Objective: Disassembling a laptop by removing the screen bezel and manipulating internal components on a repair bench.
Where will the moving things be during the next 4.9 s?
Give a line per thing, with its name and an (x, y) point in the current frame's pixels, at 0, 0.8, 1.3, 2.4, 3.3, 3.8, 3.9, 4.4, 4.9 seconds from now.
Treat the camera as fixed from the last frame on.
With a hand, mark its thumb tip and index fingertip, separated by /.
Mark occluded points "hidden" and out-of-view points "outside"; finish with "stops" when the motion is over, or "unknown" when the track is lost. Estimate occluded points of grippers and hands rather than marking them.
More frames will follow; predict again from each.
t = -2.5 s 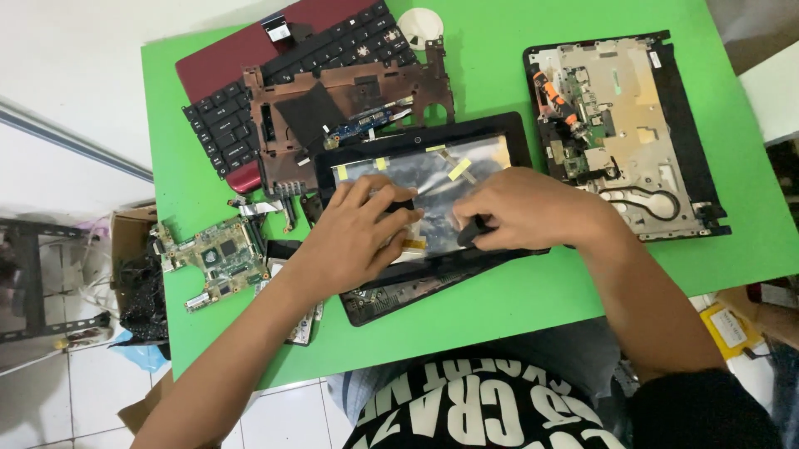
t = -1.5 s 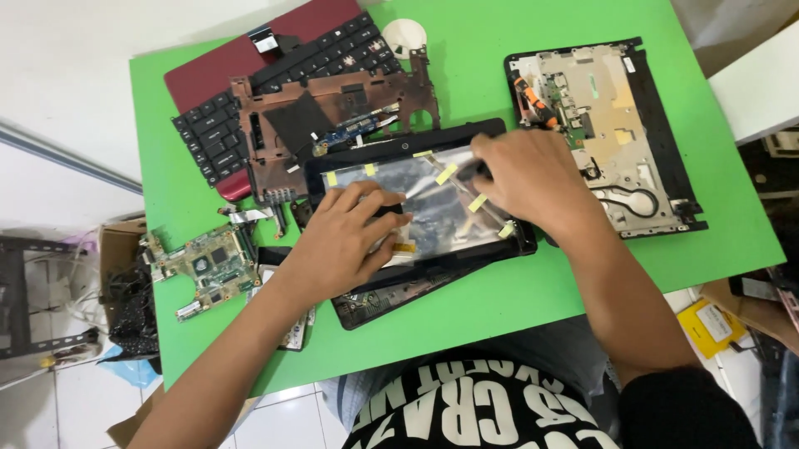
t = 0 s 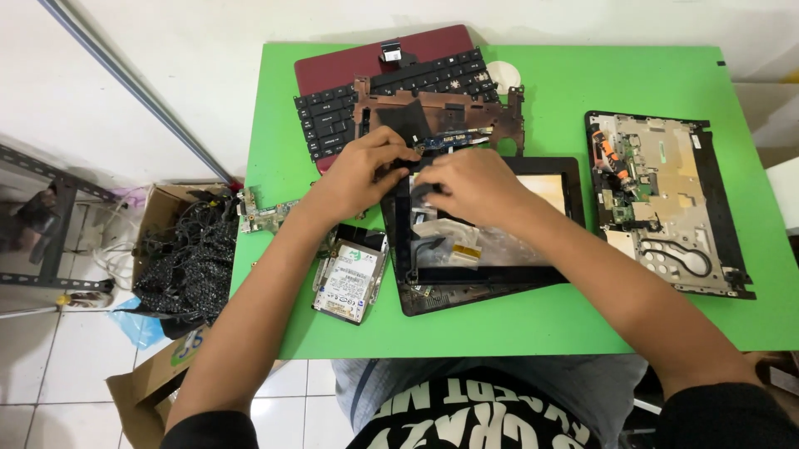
red ASUS laptop lid with black bezel: (489, 221) (486, 228) (485, 237) (487, 239) (495, 237) (491, 238) (491, 238) (491, 241) (484, 238)
small black cloth: (422, 195) (418, 201) (408, 194) (411, 234) (485, 211) (489, 179) (511, 176) (432, 173) (432, 175)
left hand: (406, 169)/(414, 160) (405, 175)/(424, 152) (409, 176)/(419, 149) (409, 176)/(417, 155) (412, 175)/(432, 163) (414, 175)/(430, 160) (412, 174)/(429, 160) (414, 174)/(422, 142) (412, 174)/(425, 144)
right hand: (429, 198)/(423, 186) (426, 208)/(423, 197) (419, 202)/(410, 187) (417, 240)/(394, 231) (491, 224)/(481, 214) (493, 194)/(481, 177) (516, 192)/(501, 181) (436, 178)/(428, 168) (437, 183)/(431, 173)

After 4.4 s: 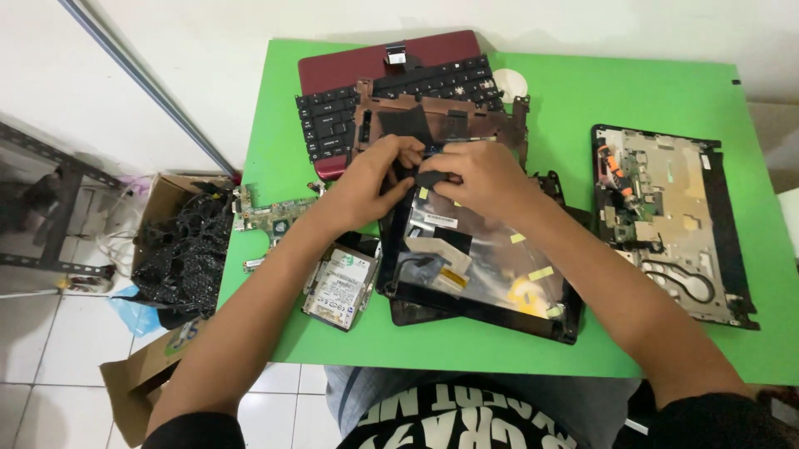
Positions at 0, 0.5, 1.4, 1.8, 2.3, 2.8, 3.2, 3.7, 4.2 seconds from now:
red ASUS laptop lid with black bezel: (487, 253) (480, 250) (487, 257) (491, 258) (535, 125) (477, 148) (487, 220) (489, 245) (487, 259)
small black cloth: (432, 180) (432, 182) (521, 188) (599, 174) (687, 147) (634, 162) (618, 163) (556, 184) (482, 227)
left hand: (413, 180)/(422, 148) (410, 180)/(425, 151) (418, 193)/(439, 185) (500, 316)/(509, 312) (485, 221)/(487, 187) (377, 192)/(400, 164) (424, 182)/(444, 179) (454, 184)/(464, 188) (449, 205)/(449, 187)
right hand: (436, 184)/(428, 174) (436, 190)/(431, 179) (527, 200)/(509, 183) (587, 180)/(590, 162) (671, 154)/(686, 137) (624, 166)/(625, 152) (608, 167)/(610, 152) (549, 195)/(548, 173) (481, 230)/(473, 214)

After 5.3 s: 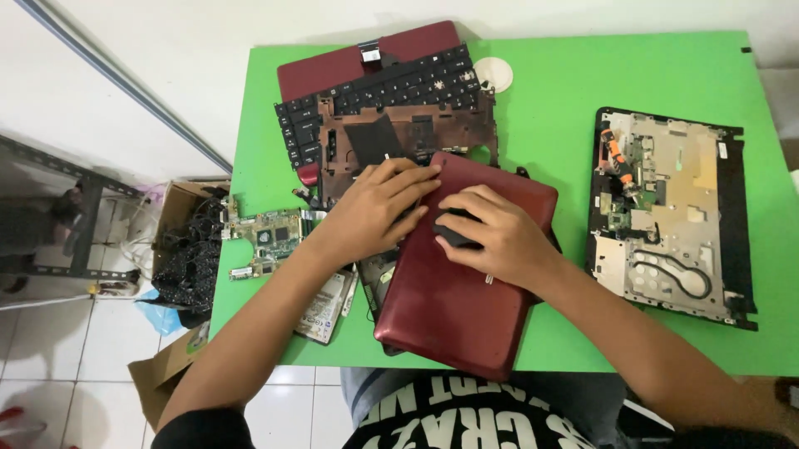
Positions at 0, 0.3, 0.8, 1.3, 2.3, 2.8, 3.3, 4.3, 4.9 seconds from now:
small black cloth: (456, 231) (452, 229) (490, 194) (486, 187) (461, 165) (477, 167) (466, 166) (499, 183) (508, 183)
left hand: (428, 206)/(438, 186) (429, 216)/(437, 189) (431, 221)/(439, 192) (433, 224)/(442, 196) (430, 224)/(426, 206) (431, 227)/(420, 206) (437, 235)/(421, 205) (438, 233)/(427, 202) (436, 231)/(428, 201)
right hand: (439, 236)/(438, 221) (455, 231)/(439, 212) (490, 201)/(466, 187) (485, 188)/(471, 179) (459, 174)/(451, 166) (471, 177)/(464, 171) (462, 173)/(452, 167) (490, 191)/(481, 183) (497, 190)/(489, 177)

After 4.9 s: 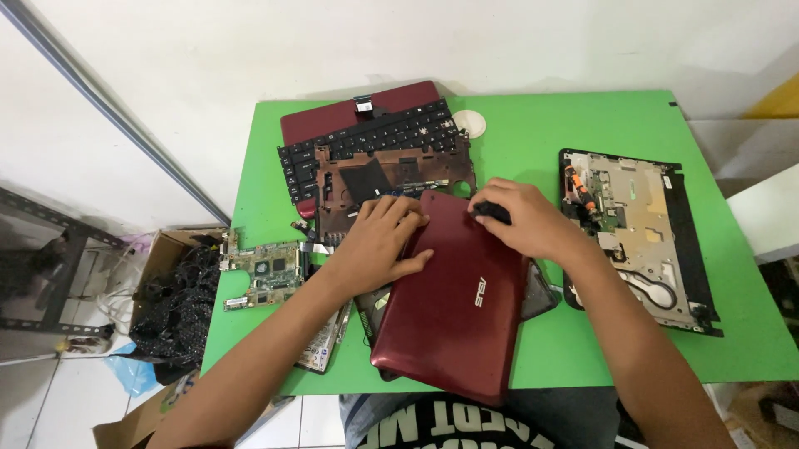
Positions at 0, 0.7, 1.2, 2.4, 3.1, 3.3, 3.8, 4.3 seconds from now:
small black cloth: (491, 211) (511, 207) (519, 214) (546, 225) (521, 237) (515, 218) (466, 235) (449, 201)
left hand: (430, 256)/(421, 229) (431, 254)/(438, 239) (433, 253)/(438, 239) (433, 253)/(438, 238) (432, 253)/(437, 241) (433, 253)/(436, 242) (433, 256)/(417, 247) (427, 246)/(417, 175)
right hand: (482, 217)/(474, 207) (502, 213)/(494, 201) (510, 223)/(501, 211) (535, 240)/(527, 229) (510, 252)/(500, 240) (503, 228)/(496, 214) (450, 242)/(442, 226) (443, 207)/(433, 194)

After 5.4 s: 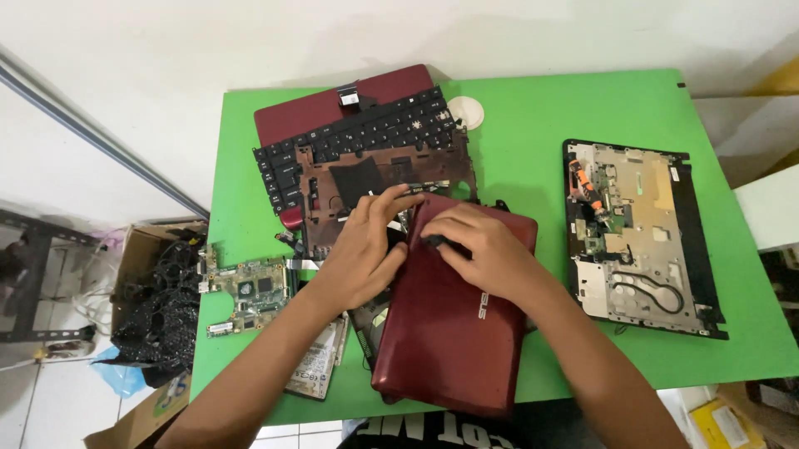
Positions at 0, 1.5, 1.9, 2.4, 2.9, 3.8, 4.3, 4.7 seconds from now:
small black cloth: (444, 244) (435, 271) (435, 273) (436, 286) (456, 284) (509, 269) (516, 273) (522, 274)
left hand: (401, 245)/(407, 189) (404, 238)/(426, 225) (413, 242)/(430, 226) (415, 242)/(429, 226) (415, 241)/(431, 226) (420, 240)/(439, 224) (421, 239)/(438, 224) (417, 241)/(432, 227)
right hand: (440, 243)/(424, 235) (431, 279)/(420, 272) (430, 280)/(419, 266) (427, 292)/(417, 288) (455, 296)/(437, 282) (506, 291)/(500, 272) (517, 296)/(513, 275) (520, 299)/(517, 275)

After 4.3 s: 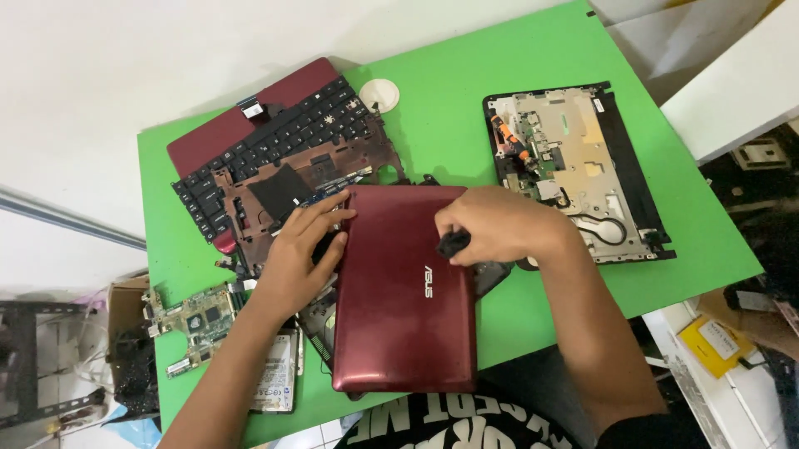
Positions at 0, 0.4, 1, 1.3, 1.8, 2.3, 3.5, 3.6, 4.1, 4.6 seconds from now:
red ASUS laptop lid with black bezel: (404, 287) (395, 289) (392, 291) (394, 288) (396, 288) (403, 289) (410, 289) (412, 289) (441, 235) (533, 48)
small black cloth: (453, 243) (462, 241) (451, 231) (388, 236) (417, 245) (479, 192) (456, 158) stops
black laptop bottom case: (320, 318) (320, 318) (320, 318) (320, 318) (320, 318) (320, 318) (320, 318) (320, 318) (418, 226) (428, 80)
left hand: (342, 233)/(357, 213) (337, 235)/(349, 218) (332, 238)/(346, 220) (337, 238)/(347, 227) (341, 238)/(348, 227) (348, 240)/(355, 222) (404, 396)/(336, 287) (410, 420)/(347, 294) (419, 373)/(381, 275) (361, 273)/(359, 257)
right hand: (455, 266)/(451, 246) (458, 268)/(455, 245) (442, 260)/(440, 241) (380, 253)/(372, 236) (403, 262)/(390, 243) (460, 213)/(457, 182) (444, 279)/(490, 214) (440, 279)/(471, 238) (477, 223)/(477, 181) outside

